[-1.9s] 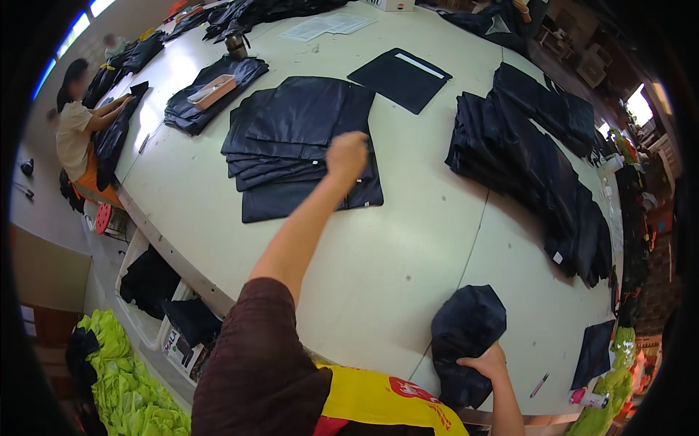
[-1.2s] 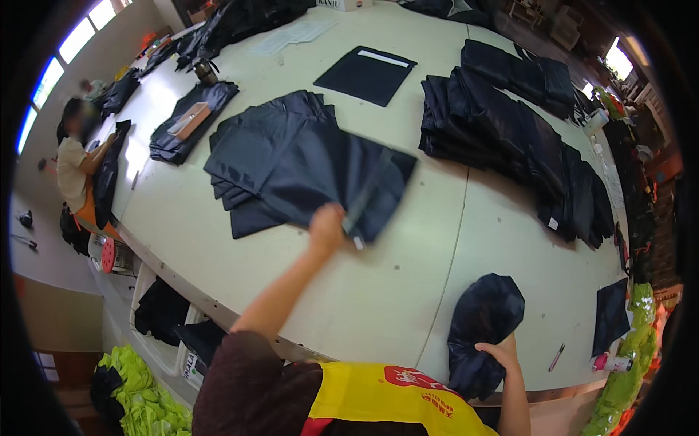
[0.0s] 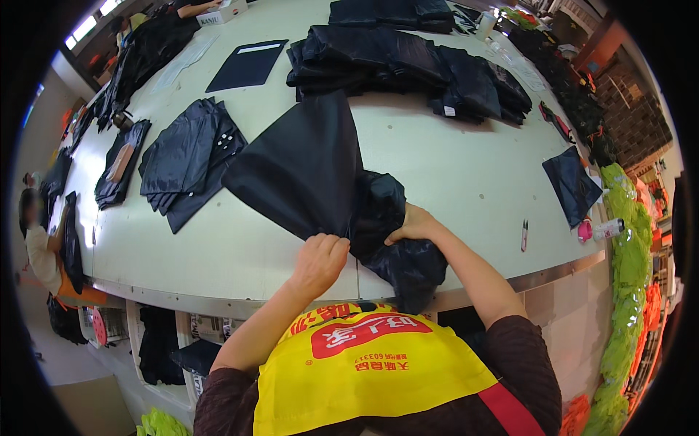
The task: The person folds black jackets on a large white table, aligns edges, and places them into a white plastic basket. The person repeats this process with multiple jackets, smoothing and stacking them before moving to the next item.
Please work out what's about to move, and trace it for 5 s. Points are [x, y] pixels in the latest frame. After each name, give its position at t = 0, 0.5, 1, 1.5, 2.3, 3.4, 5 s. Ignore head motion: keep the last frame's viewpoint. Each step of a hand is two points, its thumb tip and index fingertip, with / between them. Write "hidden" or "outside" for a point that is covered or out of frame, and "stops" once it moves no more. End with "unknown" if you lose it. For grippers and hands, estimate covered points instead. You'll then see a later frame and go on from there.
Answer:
folded dark navy jacket: [395, 242] [388, 241] [374, 249] [384, 258] [408, 260] [340, 215] [362, 226]
navy zip bag with HIMALAYA label: [304, 166] [296, 161] [288, 180] [301, 191] [380, 168] [355, 173] [314, 172]
left hand: [344, 251]/[346, 243] [362, 222]/[362, 217] [337, 193]/[334, 194] [373, 216]/[378, 210] [339, 233]/[336, 220] [354, 247]/[352, 239] [346, 202]/[349, 190]
right hand: [390, 241]/[391, 209] [375, 237]/[387, 197] [360, 243]/[379, 211] [352, 233]/[353, 226] [395, 224]/[398, 224] [360, 248]/[345, 210] [331, 219]/[329, 208]

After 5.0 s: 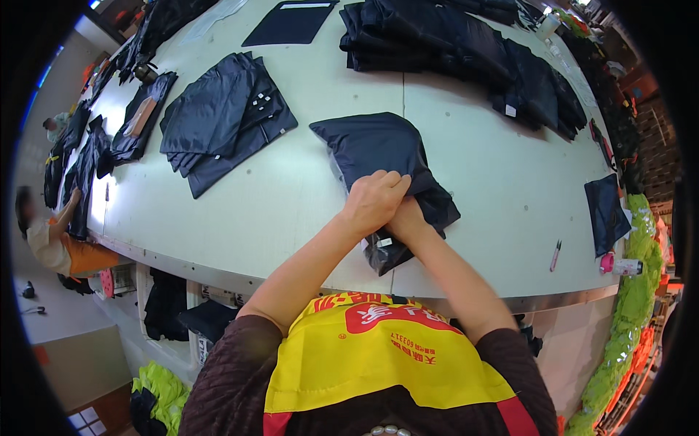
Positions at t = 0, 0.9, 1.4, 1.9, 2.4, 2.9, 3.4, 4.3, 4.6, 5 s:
folded dark navy jacket: [406, 218] [404, 226] [390, 219] [390, 220] [391, 220] hidden hidden [361, 235] [345, 223] [349, 216]
navy zip bag with HIMALAYA label: [377, 161] [384, 159] [382, 154] [373, 154] [375, 152] [379, 145] [380, 161] [370, 183] [369, 178] [372, 173]
left hand: [399, 194]/[405, 181] [388, 204]/[399, 189] [374, 194]/[383, 175] [368, 201]/[381, 181] [361, 206]/[369, 169] [417, 180]/[420, 172] [388, 207]/[401, 186] [328, 233]/[327, 227] [360, 259]/[359, 248] [358, 247]/[350, 239]
right hand: [374, 204]/[374, 193] [373, 157]/[385, 128] [368, 147]/[383, 119] unknown

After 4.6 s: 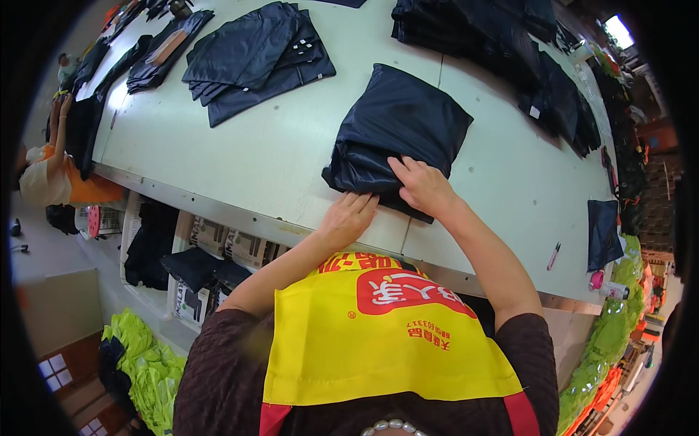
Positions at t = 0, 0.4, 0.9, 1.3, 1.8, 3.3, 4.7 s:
navy zip bag with HIMALAYA label: [402, 133] [404, 131] [399, 128] [390, 118] [388, 132] [400, 145] [397, 148]
left hand: [377, 212]/[379, 200] [373, 202]/[367, 193] [351, 200]/[343, 190] [420, 204]/[419, 199] [412, 196]/[410, 190] [437, 201]/[434, 198] [429, 193]/[427, 190]
right hand: [407, 188]/[394, 160] [411, 174]/[389, 142] [395, 197]/[376, 191] [381, 158]/[355, 150] [416, 181]/[415, 179] [440, 175]/[451, 155] [456, 193]/[460, 199]

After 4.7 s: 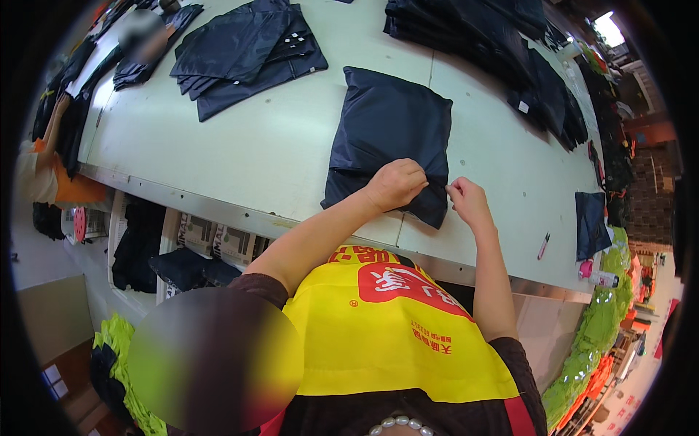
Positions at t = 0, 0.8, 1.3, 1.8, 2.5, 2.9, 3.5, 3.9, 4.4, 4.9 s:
navy zip bag with HIMALAYA label: [390, 142] [402, 156] [393, 172] [394, 183] [389, 186] [337, 218] [189, 286] [195, 249] hidden hidden
left hand: [424, 186]/[422, 182] [348, 177]/[360, 187] [358, 174]/[354, 169] [411, 198]/[401, 152] [351, 193]/[310, 169] [282, 250]/[274, 244] [193, 324]/[201, 317] [188, 275]/[185, 281] [321, 292]/[322, 280] [498, 288]/[516, 275]
right hand: [449, 185]/[452, 191] [356, 191]/[363, 195] [403, 241]/[411, 194] [456, 204]/[448, 194] [439, 212]/[458, 188] [400, 242]/[408, 205] [210, 269]/[198, 239] [220, 281]/[215, 266] [390, 315]/[396, 313] [399, 338]/[397, 338]

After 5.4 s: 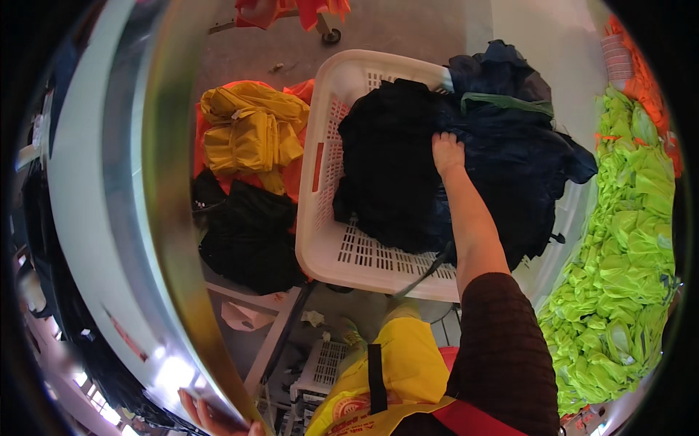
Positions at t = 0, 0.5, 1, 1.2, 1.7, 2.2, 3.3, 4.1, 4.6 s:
dark navy hooded jacket: [502, 174] [495, 189] [449, 361] [458, 433] outside outside outside hidden [216, 430]
left hand: [257, 420]/[192, 399] [260, 414]/[198, 390] [278, 433]/[254, 429] [311, 425]/[315, 412] outside/[426, 409] outside outside outside outside
right hand: [440, 142]/[440, 140] [449, 211]/[448, 208] [494, 434]/outside unknown

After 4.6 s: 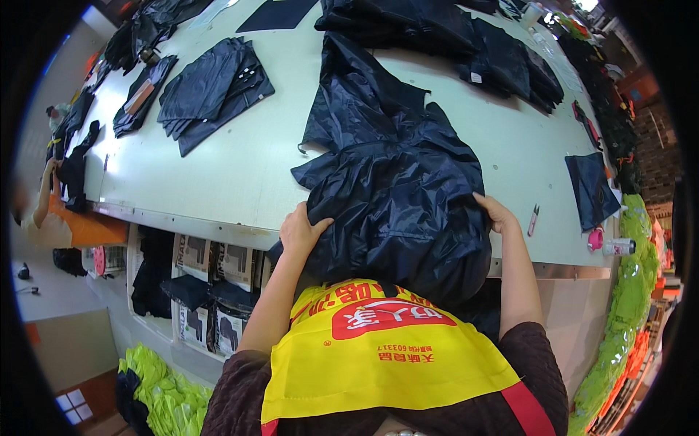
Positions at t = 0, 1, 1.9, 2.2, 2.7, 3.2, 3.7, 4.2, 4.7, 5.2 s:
dark navy hooded jacket: [393, 196] [339, 193] [333, 179] [348, 187] [346, 166] [359, 171] [342, 171] [341, 182] [335, 182] [349, 193]
left hand: [330, 220]/[306, 211] [237, 143]/[230, 137] [354, 168]/[388, 160] [195, 84]/[461, 63] [373, 165]/[376, 153] [364, 160]/[360, 143] [357, 199]/[357, 206] [280, 191]/[285, 194] [255, 180]/[254, 173] [261, 157]/[261, 161]
right hand: [469, 192]/[463, 198] [490, 196]/[506, 194] [424, 148]/[431, 144] [391, 89]/[396, 85] [366, 72]/[369, 71] [414, 189]/[403, 180] [385, 189]/[379, 177] [375, 211]/[376, 217] [443, 204]/[432, 180] [472, 164]/[476, 159]

